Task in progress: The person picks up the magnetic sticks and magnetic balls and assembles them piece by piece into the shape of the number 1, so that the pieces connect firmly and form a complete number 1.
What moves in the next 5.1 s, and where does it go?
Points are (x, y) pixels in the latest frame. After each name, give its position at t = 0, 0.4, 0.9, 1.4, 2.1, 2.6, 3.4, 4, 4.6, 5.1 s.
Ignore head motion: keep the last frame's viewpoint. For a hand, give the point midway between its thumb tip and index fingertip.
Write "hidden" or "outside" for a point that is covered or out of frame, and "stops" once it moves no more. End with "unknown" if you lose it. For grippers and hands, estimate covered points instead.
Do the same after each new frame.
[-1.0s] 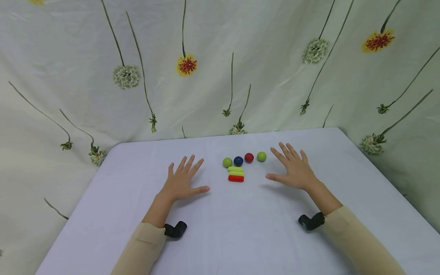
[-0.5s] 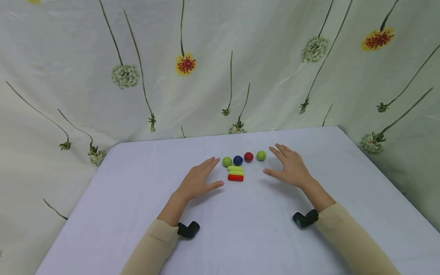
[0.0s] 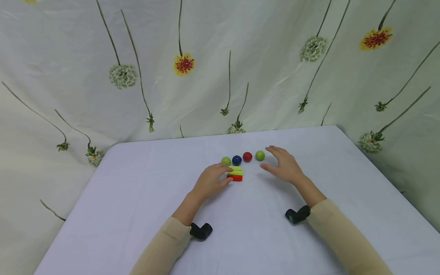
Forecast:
red magnetic stick: (235, 178) (235, 178) (236, 179) (236, 182) (237, 184) (237, 184) (241, 181) (247, 183) stops
green magnetic ball: (260, 155) (260, 155) (260, 155) (260, 155) (260, 155) (262, 154) (258, 160) (253, 165) stops
left hand: (224, 175) (226, 178) (227, 180) (229, 183) (229, 186) (229, 186) (235, 183) (240, 185) stops
right hand: (255, 156) (254, 156) (253, 156) (251, 154) (251, 154) (253, 153) (249, 159) (245, 164) stops

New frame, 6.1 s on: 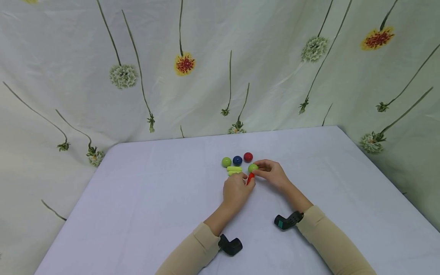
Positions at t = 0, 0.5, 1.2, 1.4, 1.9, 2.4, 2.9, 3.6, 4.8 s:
left hand: (242, 179) (237, 178) (233, 180) (233, 180) (228, 177) (218, 169) (215, 163) (218, 160) (220, 160)

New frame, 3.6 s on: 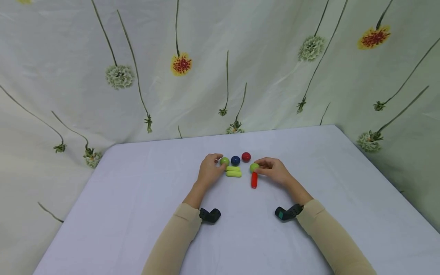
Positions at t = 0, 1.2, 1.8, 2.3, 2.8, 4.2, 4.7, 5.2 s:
green magnetic ball: (225, 162) (225, 162) (224, 161) (223, 164) (233, 171) (249, 191) stops
left hand: (216, 160) (217, 160) (217, 160) (217, 162) (226, 171) (243, 191) stops

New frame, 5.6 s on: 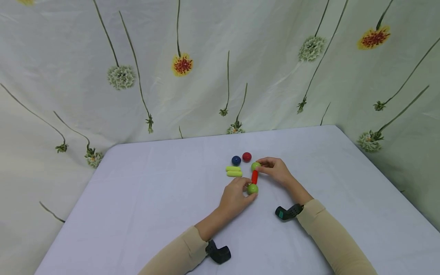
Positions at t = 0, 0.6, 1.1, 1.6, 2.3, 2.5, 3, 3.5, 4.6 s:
left hand: (245, 188) (245, 187) (241, 182) (228, 171) (225, 171) (227, 172) (227, 175) (228, 176) (227, 183)

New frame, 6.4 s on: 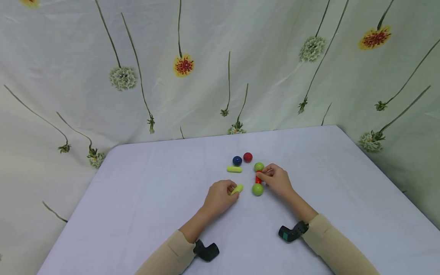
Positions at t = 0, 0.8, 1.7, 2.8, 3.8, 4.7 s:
yellow-green magnetic stick: (237, 189) (242, 193) (250, 198) (253, 196) stops
left hand: (229, 190) (233, 193) (241, 199) (244, 197) (245, 197) (229, 180)

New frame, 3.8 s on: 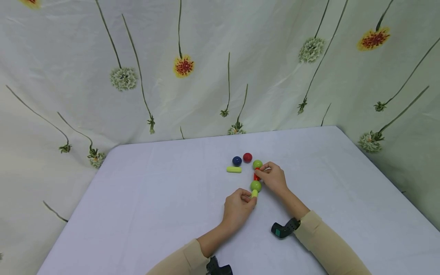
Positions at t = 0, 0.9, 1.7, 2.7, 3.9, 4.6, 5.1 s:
blue magnetic ball: (236, 161) (236, 161) (236, 161) (237, 161) (237, 161) (234, 163) (234, 171)
left hand: (245, 197) (229, 181) (220, 163) (227, 159) (229, 160) (226, 163) (227, 171)

